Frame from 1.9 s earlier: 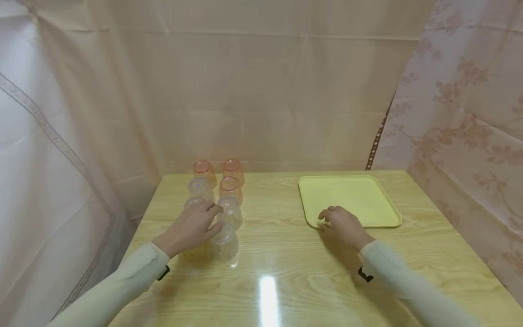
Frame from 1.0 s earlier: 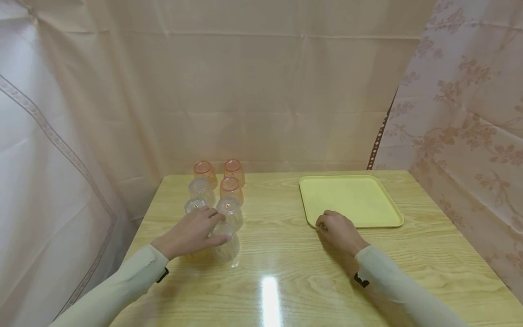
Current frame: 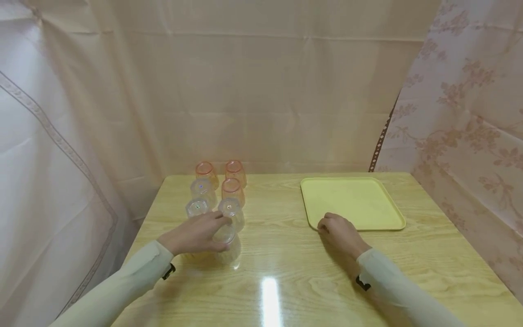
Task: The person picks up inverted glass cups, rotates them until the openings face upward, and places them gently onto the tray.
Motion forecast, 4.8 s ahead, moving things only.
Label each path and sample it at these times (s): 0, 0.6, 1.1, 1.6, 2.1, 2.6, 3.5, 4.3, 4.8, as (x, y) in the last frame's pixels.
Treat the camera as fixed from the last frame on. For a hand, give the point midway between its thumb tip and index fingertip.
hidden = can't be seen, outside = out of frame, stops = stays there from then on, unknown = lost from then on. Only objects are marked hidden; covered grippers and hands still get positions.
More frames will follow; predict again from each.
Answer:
clear glass cup: (227, 243) (233, 240) (244, 237) (251, 233) (258, 231) (266, 226) (277, 219) (281, 215) (287, 215)
left hand: (231, 235) (236, 231) (242, 227) (247, 223) (253, 222) (259, 218) (270, 215) (274, 216) (275, 219)
right hand: (320, 230) (319, 231) (319, 232) (319, 232) (320, 232) (320, 232) (304, 228) (301, 221) (304, 219)

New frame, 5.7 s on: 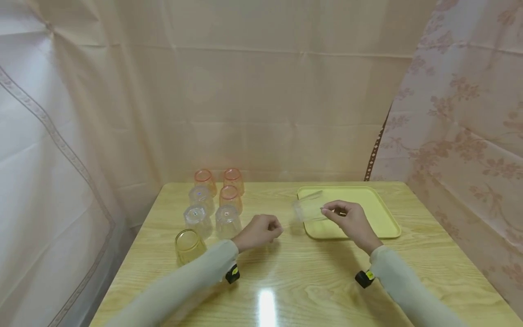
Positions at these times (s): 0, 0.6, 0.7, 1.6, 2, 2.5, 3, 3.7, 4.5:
clear glass cup: (310, 208) (320, 205) (321, 204) (333, 206) (335, 205) (340, 202) (346, 199) (358, 194) (371, 193)
left hand: (283, 231) (295, 232) (296, 231) (303, 229) stops
right hand: (322, 210) (331, 209) (332, 209) (344, 209) (346, 207) (350, 203) (356, 200) (366, 196) (378, 195)

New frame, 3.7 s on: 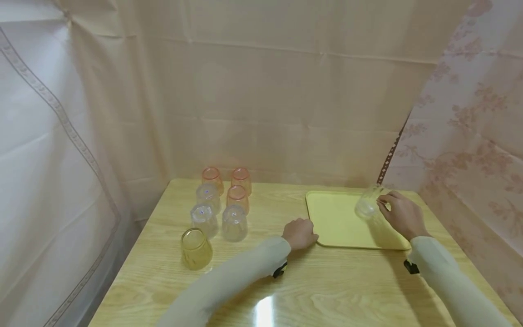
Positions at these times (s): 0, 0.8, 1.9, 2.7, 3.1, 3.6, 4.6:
clear glass cup: (370, 202) (384, 201) (383, 197) stops
right hand: (378, 204) (391, 204) (389, 198) (387, 195) (388, 194) (374, 205) (337, 236)

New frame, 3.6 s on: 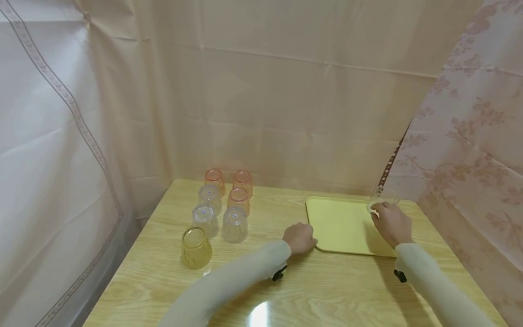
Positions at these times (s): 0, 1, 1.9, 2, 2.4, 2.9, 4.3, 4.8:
left hand: (313, 242) (313, 243) (312, 243) (311, 243) (307, 241) (290, 228) (250, 226) (221, 232)
right hand: (373, 211) (335, 240) (326, 251) stops

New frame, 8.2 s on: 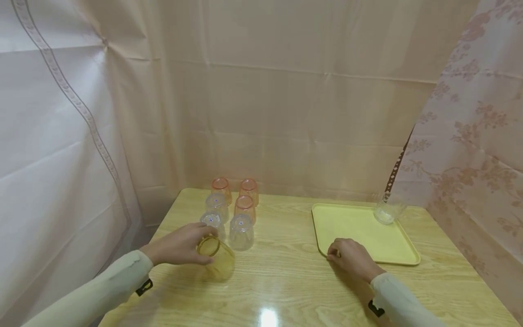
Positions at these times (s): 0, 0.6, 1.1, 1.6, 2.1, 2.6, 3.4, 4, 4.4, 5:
yellow glass cup: (216, 258) (229, 257) (244, 251) (262, 246) (277, 244) (287, 243) (297, 240) (301, 241) (303, 240) (312, 236)
left hand: (217, 249) (227, 248) (241, 243) (257, 239) (271, 237) (281, 235) (291, 234) (293, 234) stops
right hand: (329, 258) (329, 257) (329, 257) (329, 258) (329, 258) (329, 257) (325, 246) (322, 242) (322, 243) (327, 236)

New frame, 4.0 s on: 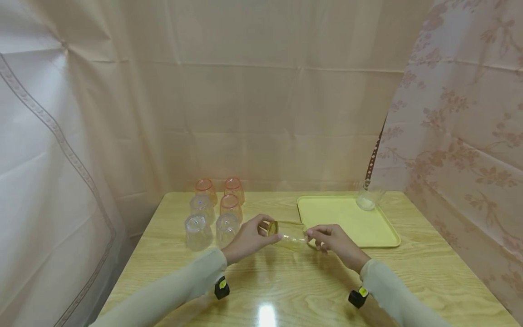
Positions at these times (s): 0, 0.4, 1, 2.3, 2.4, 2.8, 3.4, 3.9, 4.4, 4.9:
yellow glass cup: (287, 234) (289, 233) (297, 229) (333, 213) (336, 212) (341, 211) (352, 211) (360, 208) (369, 207) (374, 208)
left hand: (279, 229) (282, 230) (282, 229) (295, 237) (295, 237) (296, 237) (298, 236) (303, 238) stops
right hand: (308, 233) (307, 234) (312, 228) (343, 216) (344, 215) (350, 215) (361, 213) (368, 211) (374, 209) (378, 210)

